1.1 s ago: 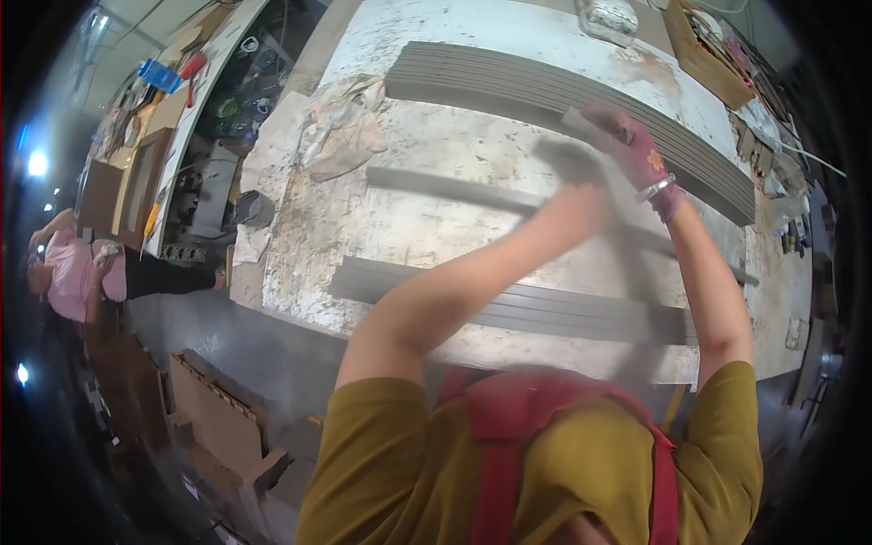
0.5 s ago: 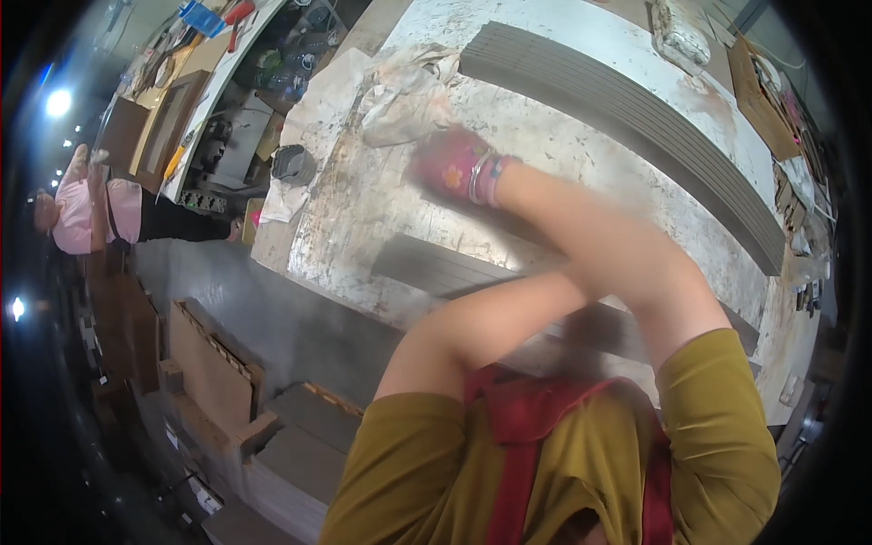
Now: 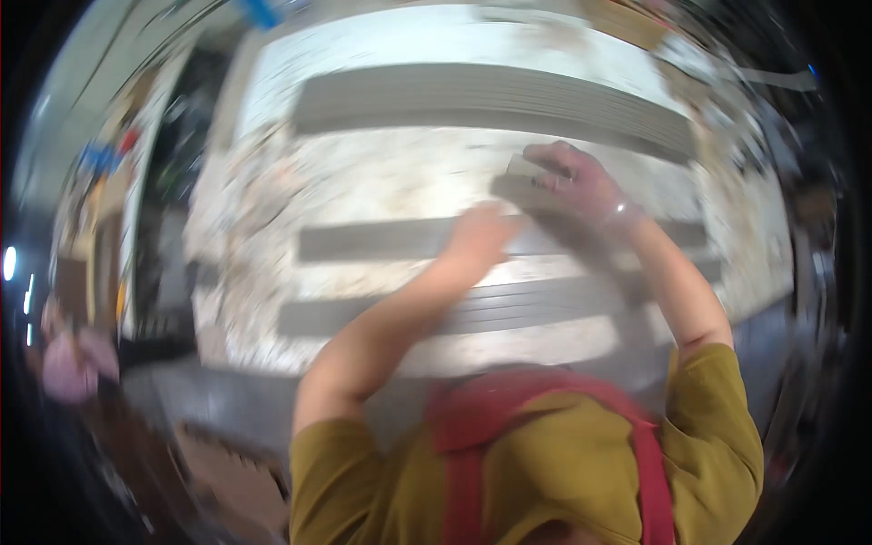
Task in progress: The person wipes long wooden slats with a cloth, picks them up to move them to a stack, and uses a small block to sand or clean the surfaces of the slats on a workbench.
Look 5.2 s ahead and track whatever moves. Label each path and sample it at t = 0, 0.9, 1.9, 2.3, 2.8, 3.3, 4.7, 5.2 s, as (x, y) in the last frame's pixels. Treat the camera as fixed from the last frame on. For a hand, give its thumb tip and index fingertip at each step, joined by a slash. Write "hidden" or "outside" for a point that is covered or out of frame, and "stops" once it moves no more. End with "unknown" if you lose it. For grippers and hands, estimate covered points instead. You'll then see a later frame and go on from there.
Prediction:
small sanding block: (526, 169) (710, 255) (724, 209) (689, 173) (682, 166) hidden (326, 172) (681, 172)
long grey wooden slat: (511, 236) (517, 223) (517, 271) stops
long grey wooden slat: (504, 119) (504, 119) (504, 122) (510, 157) (507, 191) (516, 208) (490, 213) (503, 218)
left hand: (507, 254)/(521, 217) (556, 251)/(573, 210) (536, 156)/(539, 112) (526, 171)/(532, 138) (562, 207)/(569, 170) (536, 208)/(519, 172) (521, 245)/(523, 199) (533, 250)/(546, 202)
right hand: (542, 179)/(532, 152) (714, 261)/(710, 248) (731, 217)/(727, 209) (692, 178)/(692, 171) (687, 178)/(684, 159) (339, 203)/(325, 195) (340, 167)/(333, 158) (691, 187)/(687, 165)

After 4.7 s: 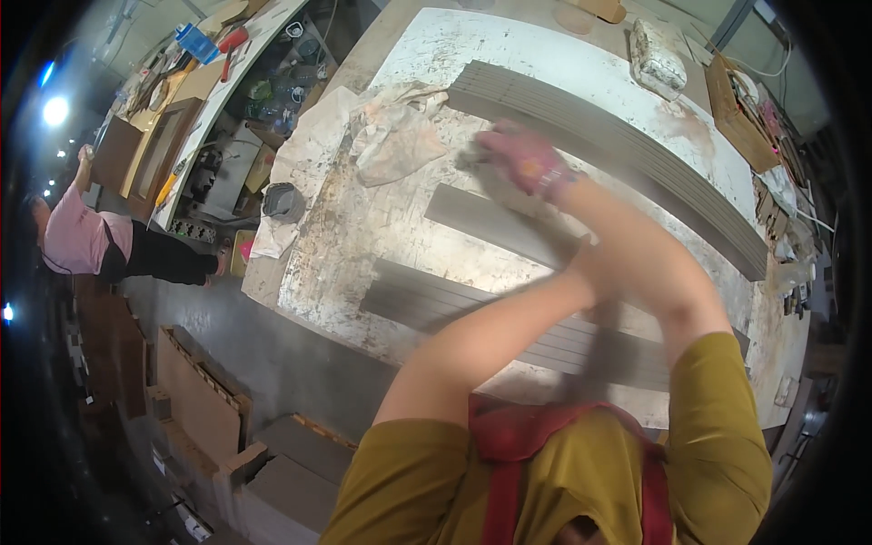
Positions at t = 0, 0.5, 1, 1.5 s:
small sanding block: (473, 158) (752, 294) (747, 365) (744, 346)
long grey wooden slat: (579, 259) (618, 279) (674, 312) (678, 306)
left hand: (618, 305)/(631, 265) (617, 311)/(644, 274) (630, 293)/(623, 282) (626, 296)/(634, 282)
right hand: (490, 160)/(484, 148) (755, 310)/(758, 290) (751, 369)/(750, 361) (748, 351)/(746, 344)

